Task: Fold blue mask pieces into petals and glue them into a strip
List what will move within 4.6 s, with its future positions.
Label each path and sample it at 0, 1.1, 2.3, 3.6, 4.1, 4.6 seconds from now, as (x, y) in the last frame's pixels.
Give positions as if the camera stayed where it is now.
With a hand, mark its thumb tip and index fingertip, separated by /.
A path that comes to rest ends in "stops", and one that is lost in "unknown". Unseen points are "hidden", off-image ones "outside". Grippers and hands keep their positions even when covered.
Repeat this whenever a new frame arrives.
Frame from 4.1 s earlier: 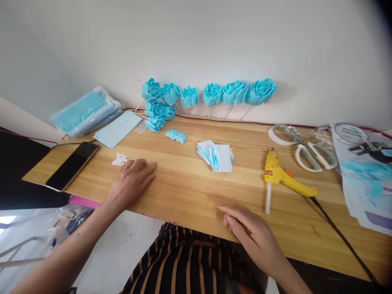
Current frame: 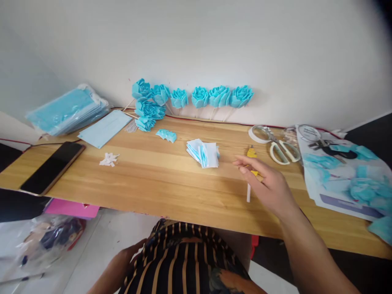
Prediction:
stack of blue and white mask pieces: (203, 154) (224, 148) (218, 135) (211, 151) stops
yellow hot glue gun: (252, 157) (252, 157) (252, 157) (252, 157) (252, 157) (296, 140)
left hand: (139, 252)/(155, 236) (190, 153)/(196, 153) (210, 137)/(211, 125) (191, 147)/(201, 144) (194, 146)/(199, 146) (195, 145)/(199, 147)
right hand: (242, 167)/(233, 158) (231, 154)/(235, 157) (225, 133)/(222, 128) (222, 140)/(220, 126) (267, 177)/(261, 158) (291, 164)/(283, 161)

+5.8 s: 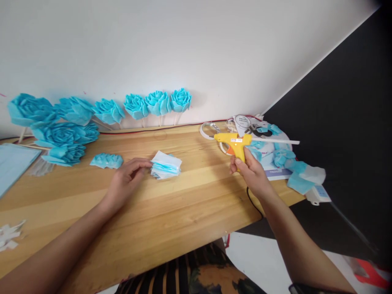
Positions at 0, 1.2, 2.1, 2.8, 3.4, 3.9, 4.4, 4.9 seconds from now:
yellow hot glue gun: (237, 144) (229, 146) (217, 160) (217, 160) (219, 162) (224, 164) stops
right hand: (234, 157)/(232, 158) (226, 165)/(223, 156) (233, 155)/(227, 143) (233, 146)/(228, 134) (229, 169)/(221, 157) (238, 167)/(229, 155) (230, 145)/(230, 132) (229, 139)/(227, 130)

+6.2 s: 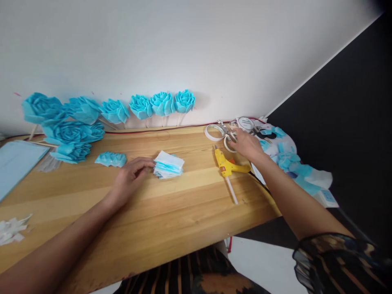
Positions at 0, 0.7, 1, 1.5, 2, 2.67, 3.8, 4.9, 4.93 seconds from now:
left hand: (149, 167)/(155, 167) (150, 166)/(155, 167) (144, 164)/(152, 163) (139, 163)/(150, 163) (151, 173)/(163, 170) (150, 174)/(161, 176) unknown
right hand: (230, 142)/(234, 131) (233, 144)/(231, 136) (219, 146)/(211, 150) (190, 164)/(181, 157) (180, 154)/(174, 151) (171, 162)/(170, 164) (174, 157)/(181, 168) (172, 161)/(183, 172) (172, 161)/(182, 172)

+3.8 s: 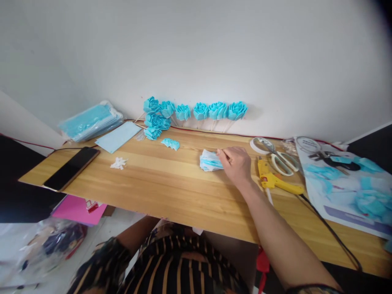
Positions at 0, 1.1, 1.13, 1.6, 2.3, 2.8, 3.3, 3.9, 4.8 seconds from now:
right hand: (219, 149)/(222, 161) (217, 152)/(223, 165) (216, 152)/(222, 164) (213, 155)/(218, 165) (212, 156)/(218, 167) (213, 157)/(217, 166) (214, 156)/(217, 164) (208, 159)/(215, 169) (208, 158)/(214, 170)

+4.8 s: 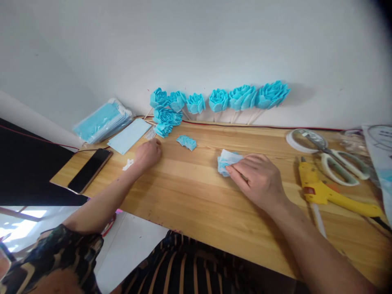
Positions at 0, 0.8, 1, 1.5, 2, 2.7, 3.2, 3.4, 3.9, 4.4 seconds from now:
left hand: (157, 148)/(160, 147) (180, 177)/(181, 154) (176, 207)/(186, 176) (175, 171)/(177, 165) (168, 164)/(167, 167) (165, 182)/(162, 187) (136, 240)/(144, 243) (131, 269)/(150, 237) (174, 137)/(176, 140) (180, 136)/(180, 140)

